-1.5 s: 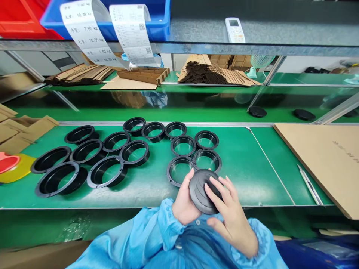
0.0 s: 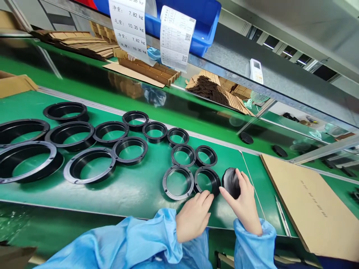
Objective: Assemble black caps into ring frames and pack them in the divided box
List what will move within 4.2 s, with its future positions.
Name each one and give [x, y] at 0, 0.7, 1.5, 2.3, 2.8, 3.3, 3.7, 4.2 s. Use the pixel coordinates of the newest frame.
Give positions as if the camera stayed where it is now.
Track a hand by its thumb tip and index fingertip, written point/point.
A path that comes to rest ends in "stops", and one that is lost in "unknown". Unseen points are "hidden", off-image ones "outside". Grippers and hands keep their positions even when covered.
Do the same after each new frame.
round black vent cap: [232, 183] [212, 185] [212, 185] [225, 180] stops
round black vent cap: [246, 138] [246, 138] [246, 138] [246, 138] [238, 135] [220, 167] [203, 209] [194, 196]
left hand: [208, 216]/[215, 195] [208, 255]/[210, 248] [204, 243]/[209, 239] unknown
right hand: [221, 187]/[236, 170] [211, 188]/[220, 168] [207, 195]/[216, 170] [221, 175]/[224, 160] [240, 131]/[237, 133] [243, 161]/[245, 165] [224, 188]/[223, 189] [213, 200]/[203, 192]

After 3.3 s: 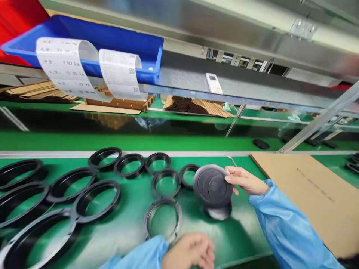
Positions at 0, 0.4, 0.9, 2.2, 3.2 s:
round black vent cap: [213, 186] outside [188, 268] [181, 250] outside
left hand: [207, 244]/[221, 256] [184, 243]/[213, 258] [166, 247]/[188, 236] [162, 227]/[187, 221] [166, 235]/[191, 233]
right hand: [226, 180]/[232, 182] [210, 226]/[212, 224] [202, 248]/[190, 236] outside/[190, 237] outside/[196, 235]

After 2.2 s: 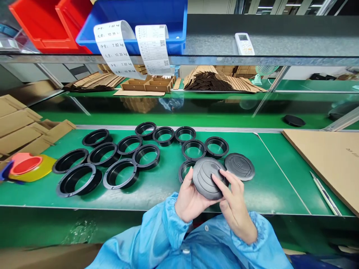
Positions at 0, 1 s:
round black vent cap: [210, 178] [219, 188]
right hand: [222, 202]/[216, 177] [229, 198]/[220, 176]

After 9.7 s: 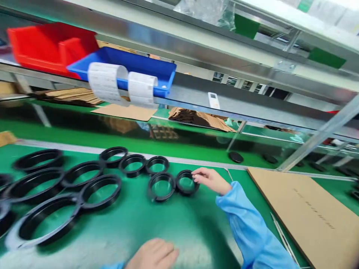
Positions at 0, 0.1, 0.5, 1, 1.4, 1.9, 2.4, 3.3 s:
round black vent cap: [236, 157] [236, 157] [220, 158] [199, 160] outside [118, 254] [127, 245] [142, 235]
right hand: [193, 177]/[193, 176] [205, 165]/[206, 167] unknown

